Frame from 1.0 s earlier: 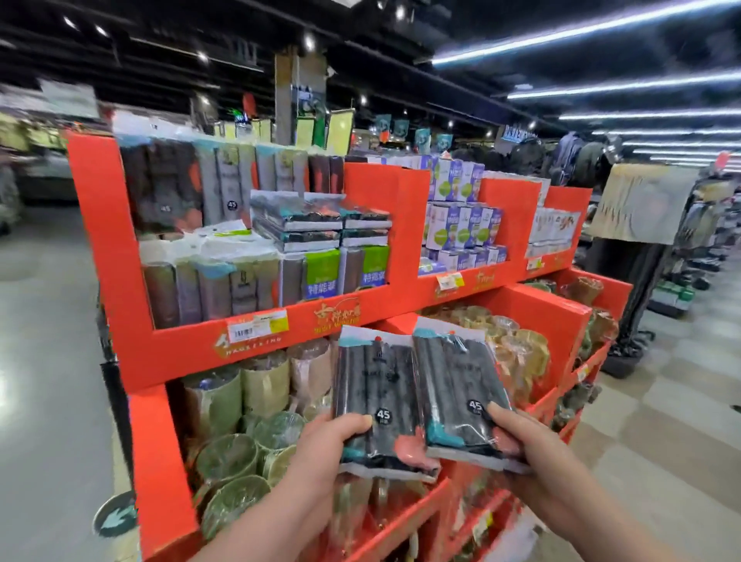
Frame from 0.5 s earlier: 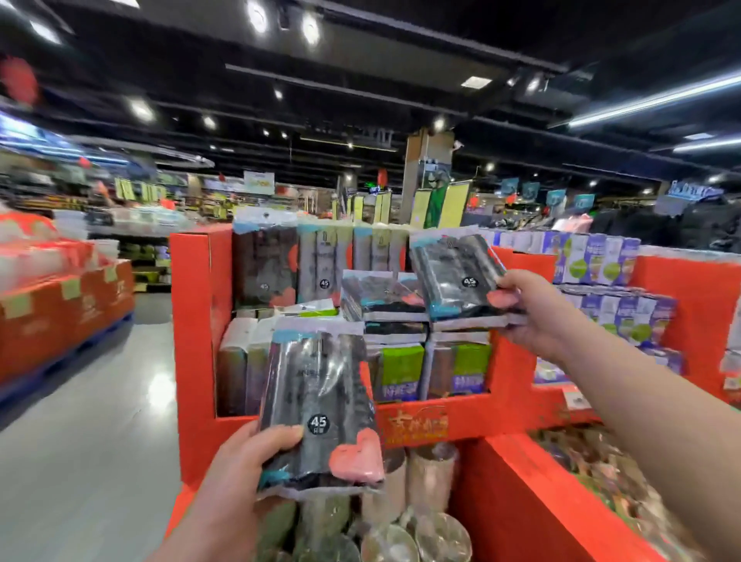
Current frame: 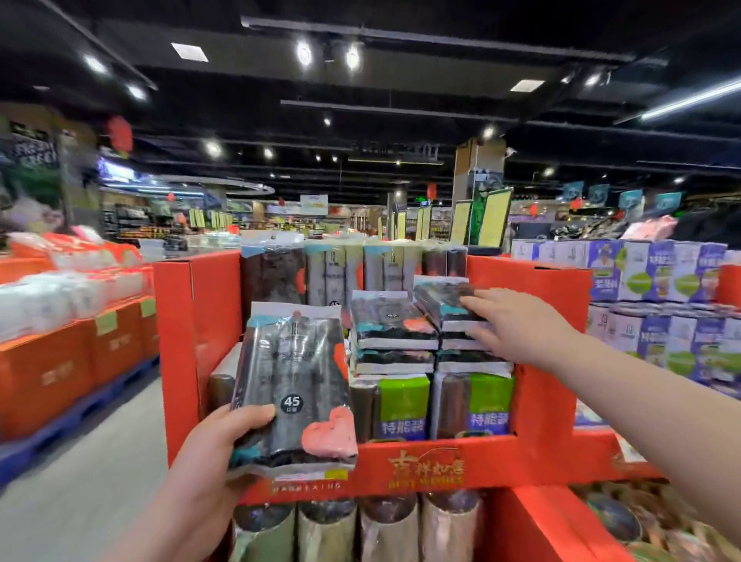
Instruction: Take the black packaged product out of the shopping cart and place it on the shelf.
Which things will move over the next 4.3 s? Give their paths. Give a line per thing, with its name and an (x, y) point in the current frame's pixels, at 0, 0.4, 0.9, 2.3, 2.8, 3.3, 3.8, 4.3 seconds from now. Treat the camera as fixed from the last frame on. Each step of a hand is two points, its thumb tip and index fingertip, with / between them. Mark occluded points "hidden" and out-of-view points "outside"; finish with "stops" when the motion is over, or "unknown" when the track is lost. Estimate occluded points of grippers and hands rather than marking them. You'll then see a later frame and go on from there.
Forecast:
black pack with teal and pink corners: (449, 301) (467, 297) stops
black pack with teal and pink corners: (295, 392) (306, 343) (315, 334) (322, 330) stops
left hand: (284, 413)/(293, 408) (292, 354)/(297, 351) (296, 374)/(283, 345) outside unknown
right hand: (462, 323)/(460, 296) (367, 326)/(361, 281) (319, 359)/(316, 336) outside unknown

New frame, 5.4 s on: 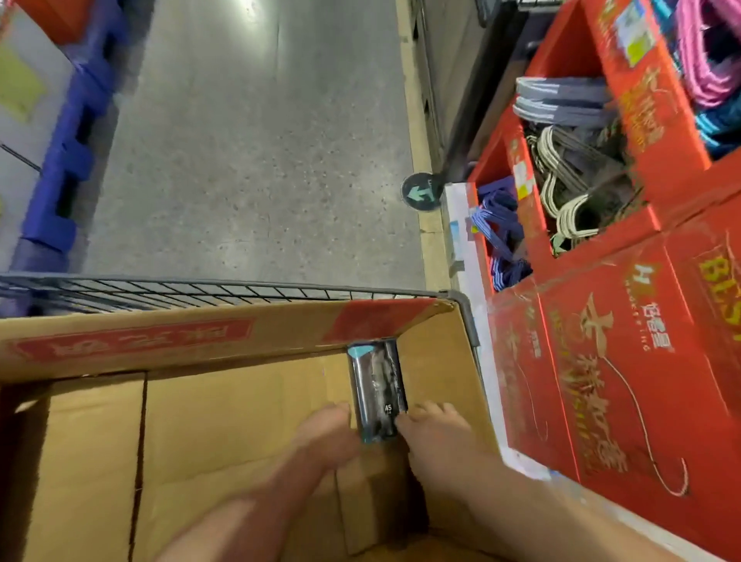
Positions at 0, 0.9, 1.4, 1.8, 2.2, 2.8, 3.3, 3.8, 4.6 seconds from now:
black pack with teal and pink corners: (377, 389) (348, 416) outside hidden hidden hidden hidden hidden hidden
left hand: (357, 427)/(353, 422) (335, 421)/(326, 420) outside unknown
right hand: (419, 440)/(400, 417) (411, 457)/(403, 433) outside unknown

